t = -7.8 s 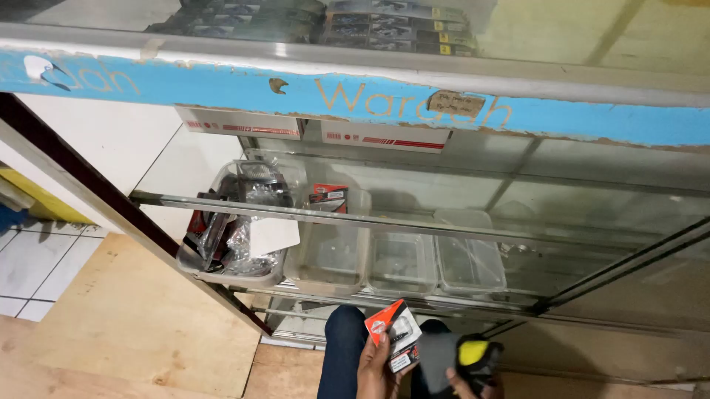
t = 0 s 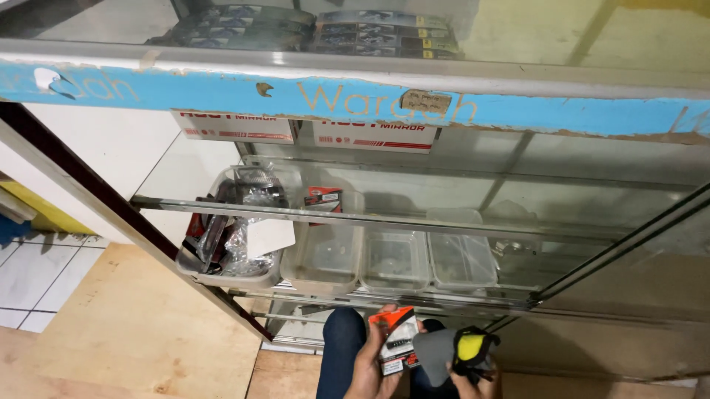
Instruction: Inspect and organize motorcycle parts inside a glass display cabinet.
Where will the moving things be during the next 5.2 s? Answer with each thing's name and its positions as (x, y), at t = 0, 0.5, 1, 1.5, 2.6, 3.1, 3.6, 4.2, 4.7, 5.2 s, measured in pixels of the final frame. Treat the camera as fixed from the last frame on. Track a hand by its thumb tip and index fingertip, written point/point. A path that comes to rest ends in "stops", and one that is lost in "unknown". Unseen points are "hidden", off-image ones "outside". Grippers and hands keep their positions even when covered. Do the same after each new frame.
orange and white carded parts pack: (396, 339) (399, 344) (392, 370) (393, 359) (396, 335) (408, 340) (406, 344) (409, 349) (412, 347) (450, 349)
gray and yellow cloth: (453, 354) (452, 365) (449, 364) (450, 386) (414, 387) (424, 393) (437, 396) outside (448, 398) (462, 387)
left hand: (370, 324)/(394, 306) (378, 332)/(402, 308) (364, 343)/(395, 333) (379, 350)/(397, 325) (386, 326)/(399, 305) (396, 332)/(409, 309) (398, 338)/(409, 313) (396, 340)/(410, 317) (415, 349)/(419, 324) (413, 368)/(419, 322)
right hand: (448, 389)/(462, 367) (450, 376)/(458, 361) (443, 376)/(454, 360) outside/(428, 387) (413, 393)/(413, 378) (425, 392)/(423, 385) outside/(439, 382) outside/(438, 387) (479, 378)/(459, 364) outside

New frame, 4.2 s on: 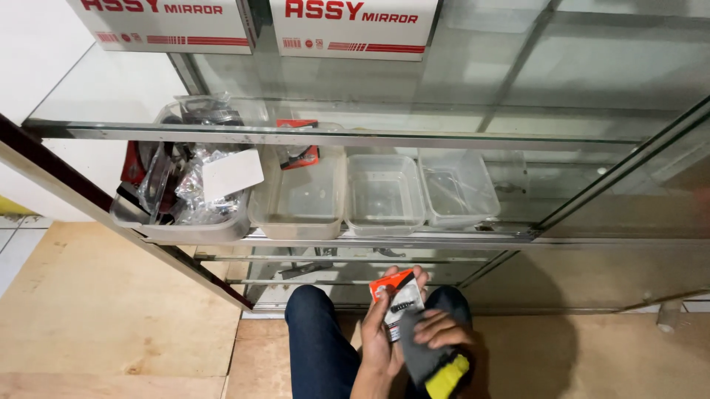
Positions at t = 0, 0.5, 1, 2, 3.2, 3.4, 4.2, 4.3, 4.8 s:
orange and white carded parts pack: (398, 303) (402, 300) (442, 302) (375, 301) (400, 306) (412, 298) (422, 302) (421, 299) (417, 299)
gray and yellow cloth: (432, 357) (442, 353) (457, 340) (460, 332) (421, 322) (404, 350) (410, 357) (419, 349) (418, 348)
left hand: (384, 294)/(398, 268) (406, 301)/(408, 275) (405, 321)/(408, 272) (345, 283)/(377, 260) (377, 282)/(401, 266) (385, 283)/(411, 271) (399, 292)/(424, 282) (398, 291)/(425, 282) (393, 289)/(421, 276)
right hand: (452, 355)/(433, 341) (474, 329)/(452, 317) (446, 398)/(426, 373) (456, 335)/(455, 315) (419, 323)/(423, 311) (407, 361)/(403, 337) (406, 356)/(410, 341) (422, 346)/(420, 340) (422, 355)/(417, 341)

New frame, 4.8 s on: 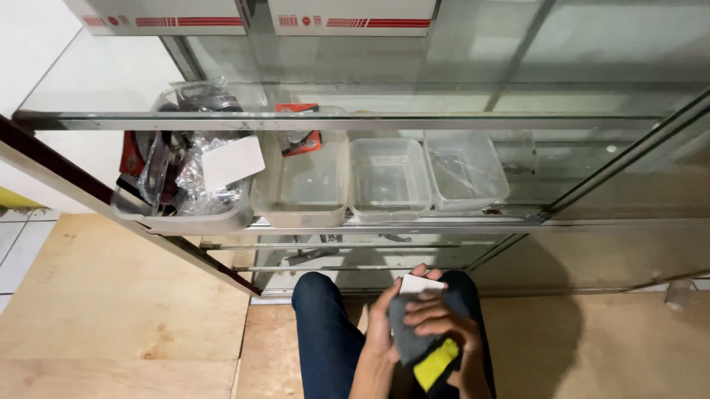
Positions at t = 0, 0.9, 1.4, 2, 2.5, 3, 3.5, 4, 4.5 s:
orange and white carded parts pack: (420, 289) (403, 297) (404, 297) (391, 300) (413, 314) (338, 206) (301, 143) (295, 140) (290, 144)
gray and yellow cloth: (423, 341) (413, 362) (426, 352) (445, 340) (436, 331) (412, 309) (401, 309) stops
left hand: (395, 280)/(424, 265) (378, 280)/(404, 262) (382, 280)/(407, 264) (362, 279)/(381, 269) (404, 315)/(400, 291) (317, 239)/(321, 223) (285, 135)/(287, 124) (290, 119)/(283, 109) (268, 167)/(217, 139)
right hand: (427, 348)/(421, 334) (443, 370)/(410, 349) (454, 375)/(418, 338) (460, 344)/(425, 306) (458, 316)/(419, 303) (438, 306)/(396, 282) (411, 308)/(386, 286) stops

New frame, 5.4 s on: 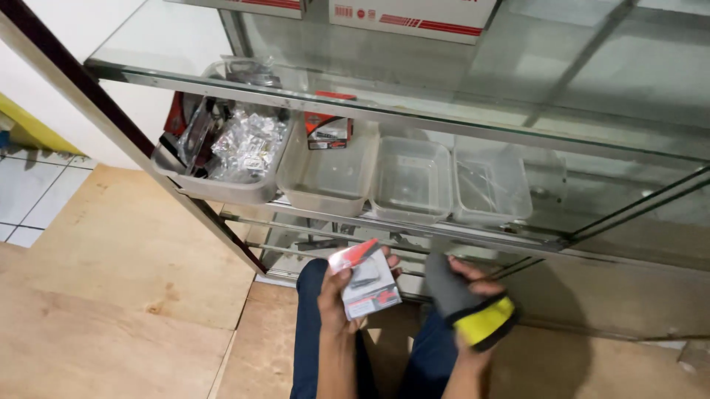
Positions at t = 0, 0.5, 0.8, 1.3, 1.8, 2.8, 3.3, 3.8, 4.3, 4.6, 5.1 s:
gray and yellow cloth: (468, 305) (388, 341) (406, 322) (428, 320) (445, 333) (399, 340) (402, 339) (394, 341) (397, 345) (394, 328) (412, 324)
orange and white carded parts pack: (364, 279) (373, 275) (381, 279) (390, 284) (400, 290) (380, 278) (385, 277) (380, 275) (380, 273) (382, 273) (389, 278)
left hand: (346, 271)/(370, 243) (362, 269)/(372, 244) (351, 263)/(385, 246) (360, 269)/(397, 252) (366, 278)/(403, 258) (343, 269)/(381, 248) (345, 267)/(384, 246) (338, 268)/(376, 245) (338, 266)/(374, 243) (343, 271)/(378, 244) (351, 270)/(388, 247)
right hand: (455, 307)/(463, 288) (387, 333)/(393, 323) (401, 323)/(414, 316) (420, 320)/(431, 311) (471, 326)/(441, 317) (393, 344)/(398, 310) (398, 339)/(400, 314) (393, 342)/(397, 314) (400, 342)/(398, 319) (394, 338)/(400, 307) (405, 336)/(417, 305)

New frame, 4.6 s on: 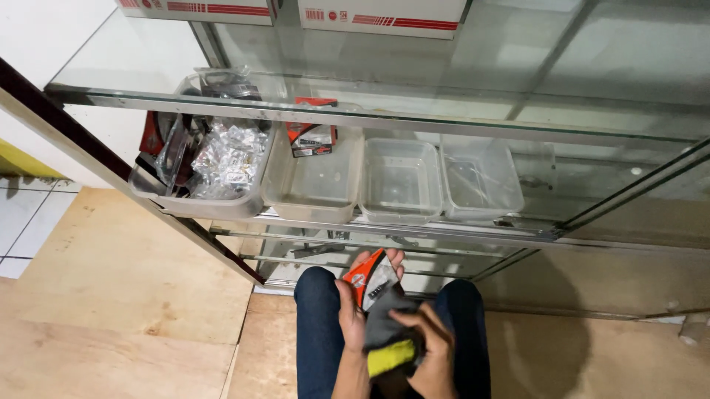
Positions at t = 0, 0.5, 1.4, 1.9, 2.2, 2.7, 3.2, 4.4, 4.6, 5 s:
gray and yellow cloth: (392, 335) (409, 329) (425, 332) (454, 344) (422, 368) (405, 323) (426, 317) (403, 339) (410, 361) (410, 330)
orange and white carded parts pack: (373, 283) (381, 287) (389, 300) (393, 307) (392, 298) (381, 282) (385, 286) (380, 282) (386, 285) (379, 282)
left hand: (335, 282)/(368, 252) (343, 281)/(379, 254) (394, 295)/(417, 276) (368, 288)/(402, 271) (359, 283)/(393, 261) (346, 277)/(377, 250) (351, 273)/(385, 251) (343, 277)/(380, 254) (346, 276)/(383, 254) (349, 278)/(380, 252)
right hand: (392, 345)/(395, 313) (403, 342)/(412, 310) (432, 341)/(431, 313) (450, 325)/(446, 313) (420, 362)/(426, 336) (418, 328)/(417, 300) (426, 327)/(432, 298) (399, 350)/(411, 319) (400, 345)/(396, 334) (409, 338)/(418, 317)

